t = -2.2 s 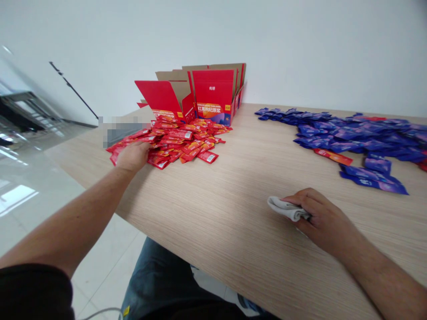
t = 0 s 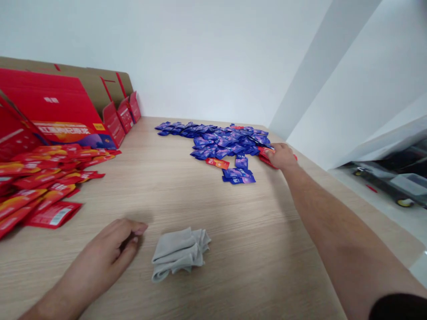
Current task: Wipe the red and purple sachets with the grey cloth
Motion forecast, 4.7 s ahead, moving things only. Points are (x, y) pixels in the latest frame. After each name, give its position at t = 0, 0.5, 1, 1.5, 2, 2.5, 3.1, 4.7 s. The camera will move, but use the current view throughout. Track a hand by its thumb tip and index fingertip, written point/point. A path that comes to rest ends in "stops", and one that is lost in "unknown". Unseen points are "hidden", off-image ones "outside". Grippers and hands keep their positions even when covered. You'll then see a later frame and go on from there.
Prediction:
bunch of red sachets: (267, 156) (269, 159) (272, 169) (271, 192) stops
red sachet: (289, 158) (289, 158) (289, 158) (282, 155) (274, 157) (259, 170) stops
left hand: (138, 237)/(145, 233) (135, 245)/(144, 235) (139, 240)/(146, 235) (137, 238)/(141, 236) (136, 235)/(143, 237) (139, 233)/(145, 235) (159, 198)/(171, 197) (172, 155)/(173, 151)
right hand: (266, 150)/(269, 145) (268, 156)/(270, 152) (268, 166)/(270, 160) (279, 156)/(278, 154) (274, 160)/(276, 157) (257, 170)/(257, 166) (252, 147)/(253, 144) (235, 132)/(236, 130)

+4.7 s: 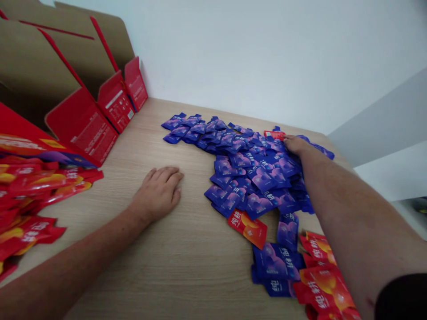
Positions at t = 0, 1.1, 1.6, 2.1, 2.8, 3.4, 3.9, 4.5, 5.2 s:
red sachet: (276, 135) (279, 131) (278, 131) (270, 122) (299, 250) (212, 301) outside outside outside
left hand: (179, 187)/(183, 175) (178, 189)/(183, 176) (178, 189)/(183, 177) (178, 189)/(184, 176) (180, 189)/(184, 177) (170, 219)/(175, 202) outside outside outside
right hand: (278, 142)/(280, 138) (254, 134)/(256, 134) (254, 134)/(259, 134) (261, 132)/(266, 120) (308, 311)/(327, 275) outside/(220, 305) outside outside outside

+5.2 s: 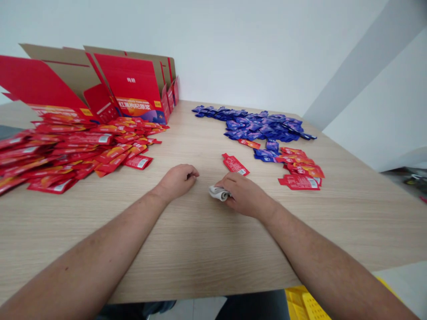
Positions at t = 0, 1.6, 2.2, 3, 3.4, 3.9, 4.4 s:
grey cloth: (220, 193) (214, 194) (215, 193) (242, 175) (212, 187) (217, 187) (220, 187)
red sachet: (236, 165) (241, 170) (243, 172) (197, 197) (201, 201) (209, 206) (204, 208)
left hand: (194, 178)/(198, 178) (226, 159)/(225, 159) (230, 159)/(225, 162) (198, 171)/(193, 164) (205, 175)/(203, 166) (205, 160)/(204, 167) (203, 180)/(201, 181)
right hand: (224, 195)/(214, 189) (222, 197)/(212, 189) (221, 196)/(213, 189) (239, 168)/(241, 165) (211, 190)/(208, 182) (212, 189)/(211, 184) (217, 187)/(216, 183)

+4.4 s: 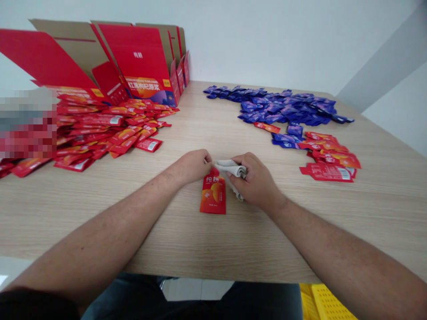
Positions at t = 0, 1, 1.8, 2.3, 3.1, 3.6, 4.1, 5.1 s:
grey cloth: (232, 172) (237, 170) (236, 170) (226, 176) (224, 179) (218, 195) (223, 182) (214, 212)
red sachet: (213, 192) (210, 208) (214, 192) (219, 190) (216, 189) (213, 182) (213, 188) (214, 180)
left hand: (213, 164)/(211, 166) (221, 193)/(217, 181) (229, 163)/(223, 169) (222, 158)/(223, 164) (219, 165)/(220, 164) (219, 165)/(220, 162) (220, 165)/(220, 162) (217, 160)/(219, 157)
right hand: (228, 172)/(227, 167) (235, 170)/(233, 164) (237, 175)/(231, 166) (228, 181)/(221, 172) (226, 181)/(218, 175) (221, 196)/(212, 192) (222, 187)/(215, 181) (215, 213)/(205, 212)

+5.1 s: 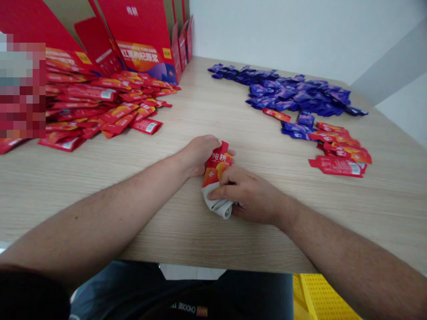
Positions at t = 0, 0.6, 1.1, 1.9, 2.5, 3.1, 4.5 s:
grey cloth: (218, 202) (237, 172) (234, 166) (225, 205) (226, 187) (240, 166) (236, 170)
red sachet: (218, 169) (216, 165) (229, 178) (217, 173) (217, 169) (162, 122) outside
left hand: (222, 148)/(225, 144) (224, 141)/(228, 138) (235, 149)/(229, 148) (230, 147)/(225, 148) (226, 143)/(221, 144) (166, 89)/(162, 99) outside
right hand: (220, 203)/(208, 201) (231, 176)/(227, 165) (235, 169)/(225, 162) (228, 203)/(215, 201) (230, 190)/(219, 183) (246, 168)/(232, 158) (243, 173)/(228, 164)

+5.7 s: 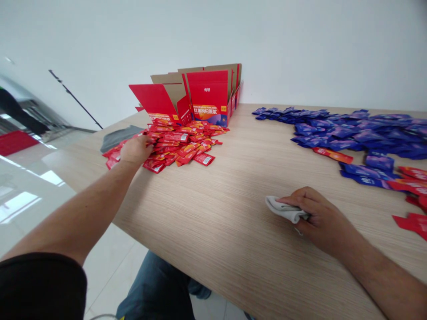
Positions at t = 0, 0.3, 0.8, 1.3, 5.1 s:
grey cloth: (285, 210) (283, 209) (284, 202) (294, 192) (261, 176)
left hand: (152, 147)/(150, 142) (153, 144)/(155, 139) (246, 179)/(245, 175) (329, 206)/(335, 203) (248, 174)/(249, 171)
right hand: (293, 213)/(276, 202) (288, 213)/(273, 202) (285, 206)/(275, 194) (291, 192)/(285, 194) unknown

